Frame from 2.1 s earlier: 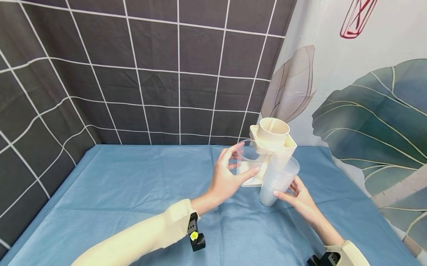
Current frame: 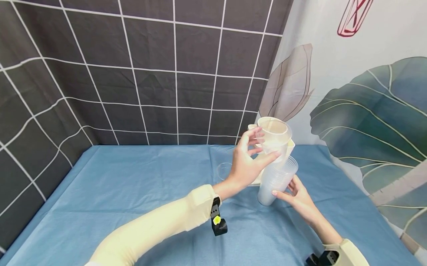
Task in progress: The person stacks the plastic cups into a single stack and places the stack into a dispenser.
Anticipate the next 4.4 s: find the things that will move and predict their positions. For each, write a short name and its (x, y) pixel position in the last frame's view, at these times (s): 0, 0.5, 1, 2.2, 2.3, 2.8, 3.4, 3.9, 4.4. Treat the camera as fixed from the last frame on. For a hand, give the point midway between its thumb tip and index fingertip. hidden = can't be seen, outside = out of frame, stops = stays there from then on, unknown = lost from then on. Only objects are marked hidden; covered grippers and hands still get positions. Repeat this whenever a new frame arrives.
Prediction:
clear plastic cup: (274, 143) (280, 145) (282, 147) (284, 164) (284, 164) (285, 164) (283, 170) hidden hidden
left hand: (272, 139) (278, 142) (279, 142) (283, 155) (283, 155) (284, 157) (283, 161) stops

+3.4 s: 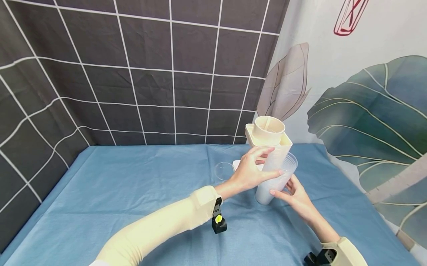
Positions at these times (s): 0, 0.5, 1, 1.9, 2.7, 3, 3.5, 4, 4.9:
left hand: (281, 160) (280, 159) (279, 159) (249, 158) (226, 167) (224, 171) (224, 174) stops

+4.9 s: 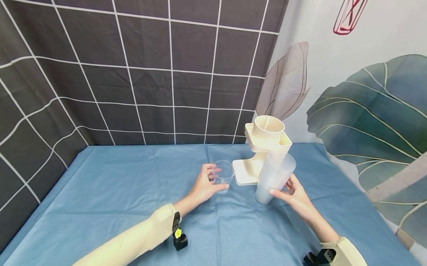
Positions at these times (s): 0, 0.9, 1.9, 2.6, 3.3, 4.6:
clear plastic cup: (223, 175) (226, 165) (236, 154) (249, 150) (265, 144) (283, 150)
left hand: (224, 176) (227, 163) (239, 150) (251, 147) (263, 143) (281, 150)

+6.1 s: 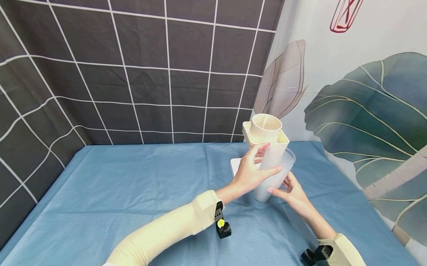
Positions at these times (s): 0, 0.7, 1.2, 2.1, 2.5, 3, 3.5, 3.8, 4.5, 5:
stack of clear plastic cups: (272, 178) (271, 177) (272, 176) (271, 174) (273, 170) (280, 153) (286, 132) (288, 112) (285, 79) (277, 86)
left hand: (279, 156) (278, 158) (271, 165) (265, 176) (267, 172) (270, 161) (273, 141) (274, 122) (273, 88) (267, 95)
right hand: (276, 177) (276, 178) (277, 179) (277, 179) (279, 175) (286, 163) (291, 143) (292, 125) (290, 87) (282, 93)

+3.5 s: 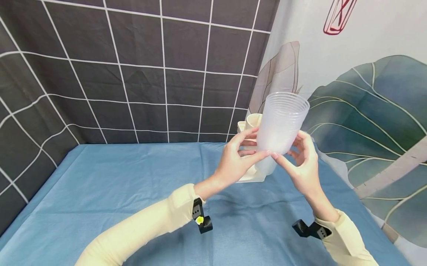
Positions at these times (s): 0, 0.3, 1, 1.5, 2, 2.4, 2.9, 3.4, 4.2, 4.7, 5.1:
stack of clear plastic cups: (280, 132) (281, 111) (279, 79) (271, 86) (264, 98) (266, 99) (266, 103) (264, 109) (263, 114) stops
left hand: (267, 140) (268, 122) (267, 88) (261, 95) (257, 108) (258, 109) (258, 112) (256, 117) (256, 120) (273, 96) (284, 106)
right hand: (284, 142) (286, 124) (284, 87) (276, 94) (273, 104) (274, 107) (273, 112) (272, 118) (271, 123) (271, 126) (268, 128)

